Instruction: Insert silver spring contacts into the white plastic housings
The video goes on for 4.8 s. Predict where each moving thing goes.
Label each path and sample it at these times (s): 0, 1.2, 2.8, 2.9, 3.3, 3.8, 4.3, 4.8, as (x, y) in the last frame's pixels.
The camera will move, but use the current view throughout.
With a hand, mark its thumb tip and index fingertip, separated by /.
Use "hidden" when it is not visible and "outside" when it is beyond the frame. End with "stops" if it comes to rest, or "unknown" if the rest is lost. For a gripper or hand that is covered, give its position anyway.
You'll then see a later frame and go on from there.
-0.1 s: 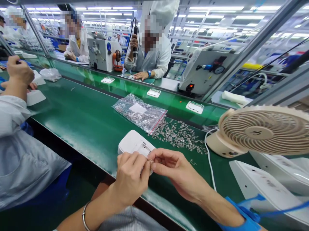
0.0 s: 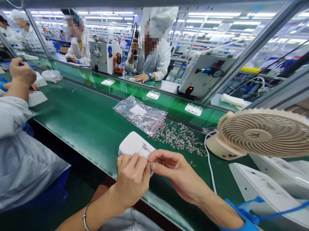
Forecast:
white plastic housing: (137, 150) (138, 152) (69, 103) stops
white plastic housing: (263, 190) (263, 190) hidden (234, 191) (142, 160) (154, 157) (155, 159) (143, 156)
silver spring contact: (150, 162) (150, 147) hidden hidden hidden hidden hidden hidden
silver spring contact: hidden hidden hidden hidden hidden (193, 156) (178, 174) (181, 169)
left hand: (147, 160)/(146, 168) (156, 174)/(146, 148) (140, 161)/(137, 141) (152, 182)/(150, 150) (144, 176)/(134, 165) (162, 183)/(153, 158) (140, 162)/(148, 151) (148, 171)/(148, 161)
right hand: (149, 164)/(150, 162) (155, 151)/(150, 149) unknown

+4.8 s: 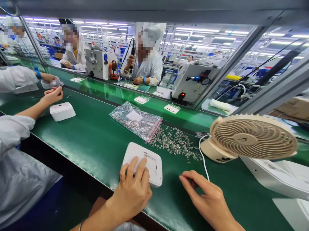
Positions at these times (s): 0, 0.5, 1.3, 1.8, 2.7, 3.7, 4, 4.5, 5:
white plastic housing: (142, 164) (138, 167) (138, 165) (138, 164) (138, 166) (138, 166) (138, 167) (138, 168) (89, 120)
white plastic housing: hidden hidden hidden hidden hidden hidden hidden (223, 179) (253, 193)
silver spring contact: (180, 176) (156, 159) (148, 158) (149, 158) (146, 158) (147, 158) (146, 158) (146, 157) hidden
left hand: (147, 180)/(147, 169) (157, 184)/(149, 171) (158, 182)/(152, 172) (159, 184)/(153, 168) (159, 185)/(150, 172) (158, 182)/(150, 169) (158, 181)/(151, 169) (157, 183)/(150, 169) (150, 180)/(147, 151)
right hand: (182, 177)/(181, 179) (160, 158)/(158, 162) (152, 157)/(149, 162) (152, 158)/(150, 163) (149, 160)/(148, 164) (157, 163)/(148, 160) (156, 165)/(147, 160) (151, 156)/(152, 155) (238, 198)/(267, 195)

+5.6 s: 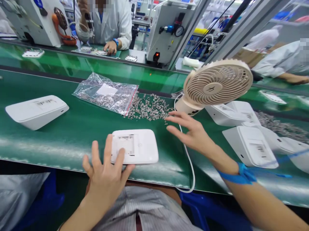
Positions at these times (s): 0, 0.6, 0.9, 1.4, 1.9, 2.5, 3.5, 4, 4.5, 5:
white plastic housing: (134, 146) (140, 136) (115, 143) (115, 143) (132, 156) (130, 153) (122, 153) (52, 130) (57, 129) (57, 129)
white plastic housing: (251, 146) (251, 146) (251, 146) (251, 146) (251, 146) (251, 146) (251, 146) (243, 136) (250, 148) (147, 152)
silver spring contact: hidden (159, 128) (151, 172) (143, 149) (145, 147) (145, 146) hidden hidden hidden hidden
left hand: (132, 163)/(124, 152) (135, 159)/(135, 145) (148, 171)/(145, 168) (96, 149)/(101, 137) (157, 172)/(145, 150) (158, 172)/(150, 153) (138, 164)/(133, 147) (87, 128)/(72, 120) unknown
right hand: (166, 133)/(160, 125) (163, 131)/(160, 134) (151, 168)/(160, 178) (149, 149)/(150, 156) (148, 145)/(147, 151) (150, 146)/(146, 150) (156, 143)/(157, 139) (214, 142)/(239, 131) (234, 153)/(241, 157) (169, 151)/(166, 146)

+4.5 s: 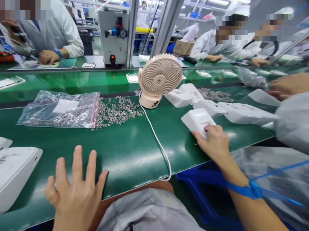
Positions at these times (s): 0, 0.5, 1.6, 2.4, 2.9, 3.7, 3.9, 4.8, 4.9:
white plastic housing: (199, 123) (118, 163) (105, 166) (105, 165) (105, 166) outside stops
white plastic housing: hidden hidden hidden hidden hidden (168, 120) (162, 129) (103, 163) (102, 162)
right hand: (193, 130)/(199, 131) (140, 152)/(137, 149) (121, 145)/(117, 150) (126, 151)/(119, 153) (121, 145)/(122, 149) (165, 128)/(174, 116) (166, 140)/(171, 125) (117, 106)/(117, 109) (118, 106)/(117, 108)

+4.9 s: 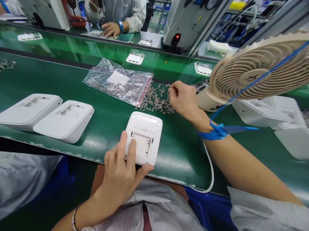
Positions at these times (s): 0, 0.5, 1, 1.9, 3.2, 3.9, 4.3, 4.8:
white plastic housing: (143, 138) (173, 153) (172, 153) (170, 152) (82, 125) (85, 125) stops
white plastic housing: (258, 114) (258, 114) (258, 114) (258, 114) (271, 125) (167, 139) (173, 162) (155, 145)
silver spring contact: (169, 94) (181, 135) (181, 141) (182, 142) hidden hidden hidden hidden
left hand: (155, 167)/(137, 144) (195, 183)/(187, 157) (194, 176)/(187, 156) (191, 170)/(188, 150) (135, 132)/(127, 112) (141, 152)/(147, 142) (195, 200)/(193, 172) (175, 163)/(170, 143)
right hand: (169, 91)/(166, 93) (187, 131)/(183, 136) (189, 139)/(182, 143) (192, 149)/(184, 146) (256, 129)/(269, 129) (192, 148)/(197, 126) (187, 128)/(177, 128) (185, 111)/(182, 113)

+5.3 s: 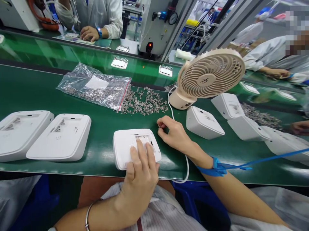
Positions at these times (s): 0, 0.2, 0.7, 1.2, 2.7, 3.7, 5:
white plastic housing: (137, 148) (136, 148) (137, 149) (137, 149) (137, 148) (76, 125) (76, 125)
white plastic housing: (204, 123) (204, 123) (204, 123) (204, 123) (204, 123) (203, 128) (141, 148)
silver spring contact: (158, 126) (158, 127) (157, 130) (145, 136) (146, 136) hidden hidden
left hand: (156, 160)/(150, 143) (156, 160)/(149, 143) (156, 159)/(148, 144) (153, 161)/(148, 144) (153, 161)/(150, 144) (128, 142)/(123, 126) (152, 162)/(149, 157)
right hand: (162, 128)/(158, 126) (161, 127)/(156, 128) (162, 127)/(157, 130) (151, 134)/(147, 139) (151, 134)/(149, 139) (196, 135)/(208, 129) (168, 109)/(162, 108)

